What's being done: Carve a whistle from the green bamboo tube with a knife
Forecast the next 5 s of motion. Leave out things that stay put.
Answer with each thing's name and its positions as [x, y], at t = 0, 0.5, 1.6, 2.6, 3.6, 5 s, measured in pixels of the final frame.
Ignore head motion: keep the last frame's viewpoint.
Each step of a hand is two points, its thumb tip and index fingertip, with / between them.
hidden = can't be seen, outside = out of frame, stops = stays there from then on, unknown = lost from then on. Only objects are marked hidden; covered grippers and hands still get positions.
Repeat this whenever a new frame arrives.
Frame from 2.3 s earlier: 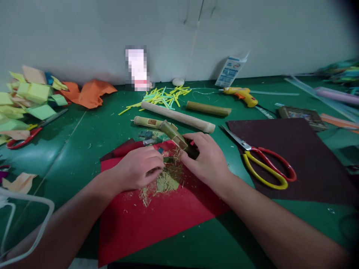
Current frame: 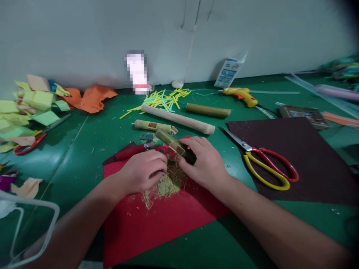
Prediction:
green bamboo tube with a notch: [175, 146] [168, 155] [169, 158] stops
left hand: [164, 171]/[167, 172] [149, 145]/[150, 144] [155, 148]/[156, 147] [161, 151]/[159, 156] [161, 153]/[160, 158] [159, 150]/[160, 153]
right hand: [182, 156]/[178, 143] [174, 164]/[171, 151] [174, 166]/[173, 158] [175, 166]/[170, 159] [173, 165]/[170, 158] [173, 163]/[172, 157]

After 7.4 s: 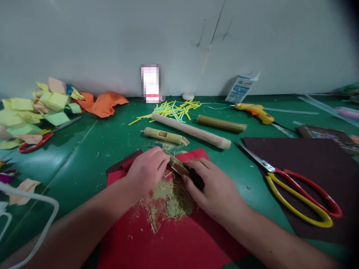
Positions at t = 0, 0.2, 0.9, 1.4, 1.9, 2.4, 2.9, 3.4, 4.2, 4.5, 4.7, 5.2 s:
green bamboo tube with a notch: [184, 171] [181, 169] [182, 167] [183, 169] [184, 172] [191, 155] [186, 158] [181, 169] [183, 172] [185, 174] stops
small folded blue-grey sandpaper piece: hidden hidden hidden hidden hidden [172, 167] [161, 152] [157, 153] hidden hidden hidden hidden
left hand: [169, 160]/[168, 165] [168, 159]/[167, 164] [169, 159]/[169, 163] [164, 156]/[166, 156] [169, 162]/[169, 166] [168, 172]/[167, 169] [159, 156]/[161, 156] [153, 152]/[153, 153] [165, 162]/[169, 158] [170, 163]/[173, 162] stops
right hand: [186, 175]/[183, 170] [185, 175]/[182, 168] [186, 178]/[185, 170] [189, 178]/[184, 170] [187, 178]/[185, 176] [196, 167]/[195, 160] [193, 171]/[191, 164] [189, 179]/[187, 172] [188, 180]/[186, 174] [186, 179]/[186, 177] stops

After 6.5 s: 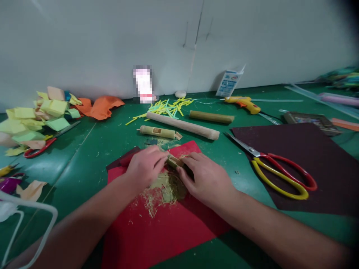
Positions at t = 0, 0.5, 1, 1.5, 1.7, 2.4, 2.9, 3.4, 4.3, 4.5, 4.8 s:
small folded blue-grey sandpaper piece: hidden [155, 146] [157, 147] [152, 144] [155, 146] hidden hidden [161, 171] stops
left hand: [166, 156]/[170, 154] [154, 143]/[156, 147] [157, 145]/[159, 144] [156, 146]/[157, 147] [159, 148]/[156, 149] [162, 154]/[165, 151] [165, 157]/[167, 157] [139, 140]/[142, 137] [147, 137]/[147, 139] [146, 134]/[145, 138] [147, 141]/[144, 141]

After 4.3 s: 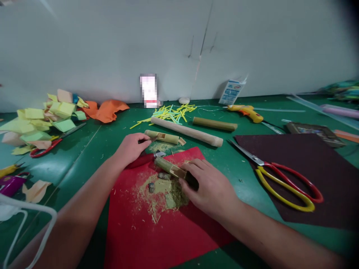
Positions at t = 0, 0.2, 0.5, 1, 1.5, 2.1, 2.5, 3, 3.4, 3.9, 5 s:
small dark sandpaper piece: [152, 138] [151, 134] [153, 141] [172, 161] [165, 154] [172, 159] [168, 155] [171, 159] [168, 157] [171, 160] [164, 155]
left hand: [151, 141]/[151, 143] [151, 139]/[149, 143] [152, 146]/[149, 146] [162, 163]/[170, 160] [166, 160]/[169, 159] [169, 163]/[171, 164] [169, 161]/[170, 164] [170, 162]/[173, 162] [165, 158]/[168, 157] [167, 161]/[170, 162] [169, 161]/[170, 163]

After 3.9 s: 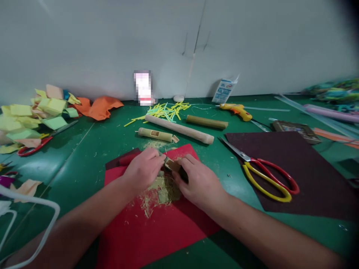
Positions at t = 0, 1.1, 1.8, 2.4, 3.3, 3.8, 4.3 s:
small dark sandpaper piece: [165, 156] [158, 152] [167, 159] [158, 153] stops
right hand: [176, 170]/[177, 169] [177, 172]/[178, 170] [177, 174]/[177, 171] [176, 176]/[177, 171] [177, 177]/[179, 172] stops

